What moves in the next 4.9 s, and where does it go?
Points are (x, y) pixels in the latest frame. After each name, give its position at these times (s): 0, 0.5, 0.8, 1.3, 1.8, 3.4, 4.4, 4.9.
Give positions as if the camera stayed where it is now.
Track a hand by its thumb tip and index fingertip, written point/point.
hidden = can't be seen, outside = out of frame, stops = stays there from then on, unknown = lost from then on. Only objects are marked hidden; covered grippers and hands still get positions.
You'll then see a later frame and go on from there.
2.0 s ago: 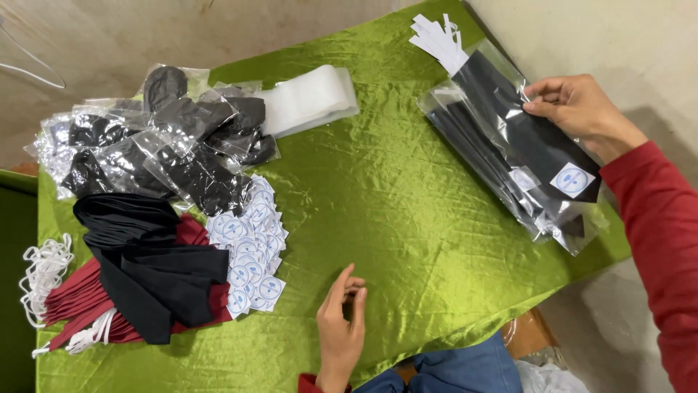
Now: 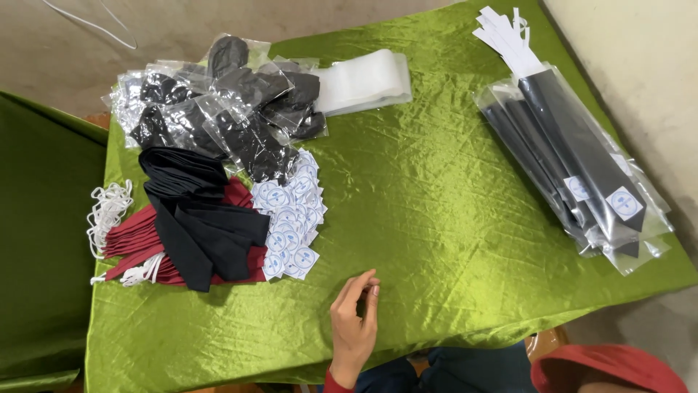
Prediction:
long black necktie: (183, 171) (183, 171) (183, 171) (188, 171) (187, 174) (114, 96) hidden hidden
left hand: (375, 288)/(376, 272) (376, 288)/(377, 271) (374, 291)/(375, 273) (202, 173)/(197, 164) (198, 169)/(203, 164) (36, 197)/(81, 140) unknown

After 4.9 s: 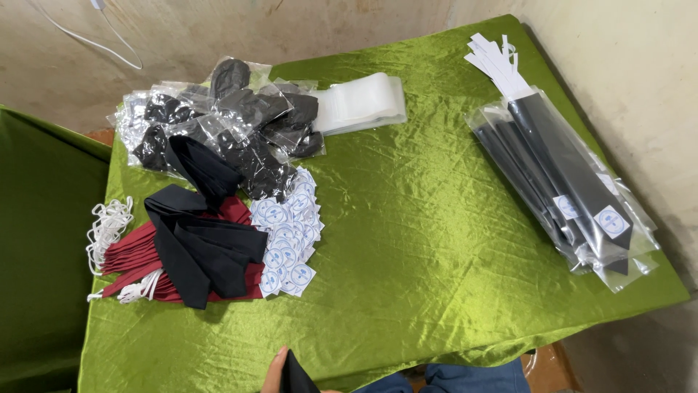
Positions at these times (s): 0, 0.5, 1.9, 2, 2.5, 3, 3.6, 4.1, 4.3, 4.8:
long black necktie: hidden (295, 380) (318, 238) (322, 236) (331, 247) (336, 256) (333, 251) (340, 252) (348, 251) (352, 248)

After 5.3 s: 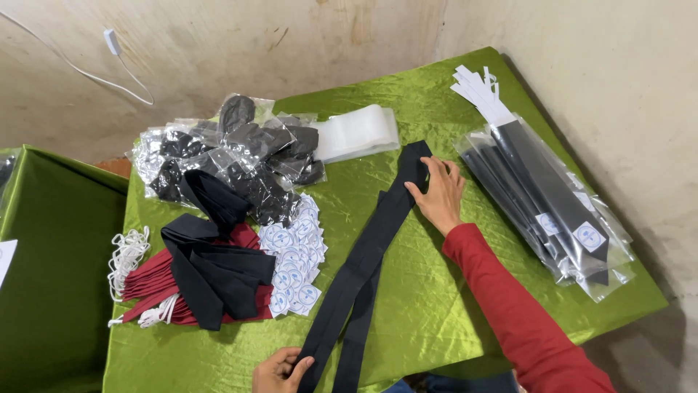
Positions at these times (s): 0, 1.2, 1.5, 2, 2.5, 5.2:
long black necktie: (362, 265) (378, 239) (372, 243) (384, 245) (403, 227) (343, 262)
left hand: (309, 358)/(303, 356) (328, 350)/(320, 351) (334, 289)/(331, 273) (387, 267)/(377, 244) (415, 294)/(418, 284) unknown
right hand: (408, 182)/(422, 161) (432, 133)/(437, 113) (417, 179)/(418, 188) (377, 223)/(373, 228) (406, 180)/(429, 189) (413, 167)/(415, 157)

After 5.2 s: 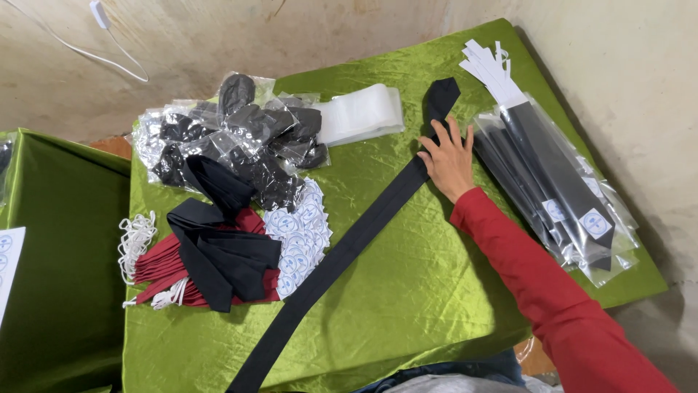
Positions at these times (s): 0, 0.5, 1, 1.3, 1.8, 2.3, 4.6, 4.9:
long black necktie: (349, 247) (359, 232) (379, 226) (385, 215) (396, 196) (397, 194) (355, 225) (368, 206)
right hand: (420, 151)/(422, 140) (349, 316)/(321, 307) (387, 197)/(374, 184) (414, 176)/(405, 161) (431, 166)/(426, 150) (435, 164)/(429, 148) (379, 212)/(375, 194) (348, 299)/(337, 293)

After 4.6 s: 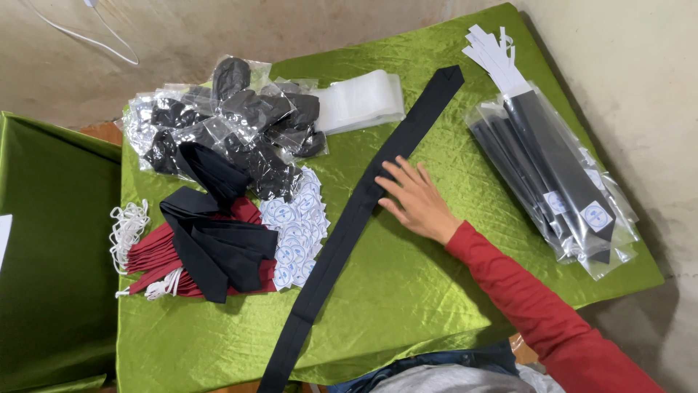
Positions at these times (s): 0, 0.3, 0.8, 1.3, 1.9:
long black necktie: (354, 218) (368, 200) (356, 221) stops
left hand: (246, 371)/(244, 357) (316, 305)/(305, 281) (297, 334)/(280, 310) (286, 361)/(278, 357) (282, 366)/(274, 362)
right hand: (378, 204)/(374, 186) (347, 294)/(336, 288) (380, 174)/(388, 182) (398, 148)/(399, 146) (387, 161)/(393, 147)

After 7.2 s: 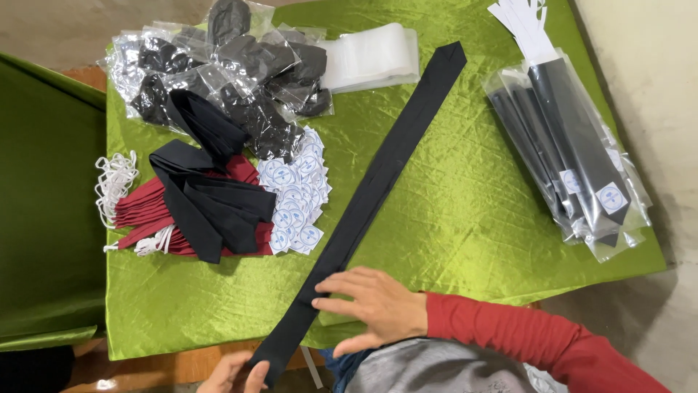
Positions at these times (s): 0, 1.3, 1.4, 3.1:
long black necktie: (363, 207) (378, 184) (376, 183) (366, 204)
left hand: (266, 360)/(254, 353) (309, 297)/(280, 294) (309, 297)/(280, 293) unknown
right hand: (333, 357)/(313, 303) (344, 293)/(333, 264) (344, 293)/(334, 265) (339, 282)/(329, 261)

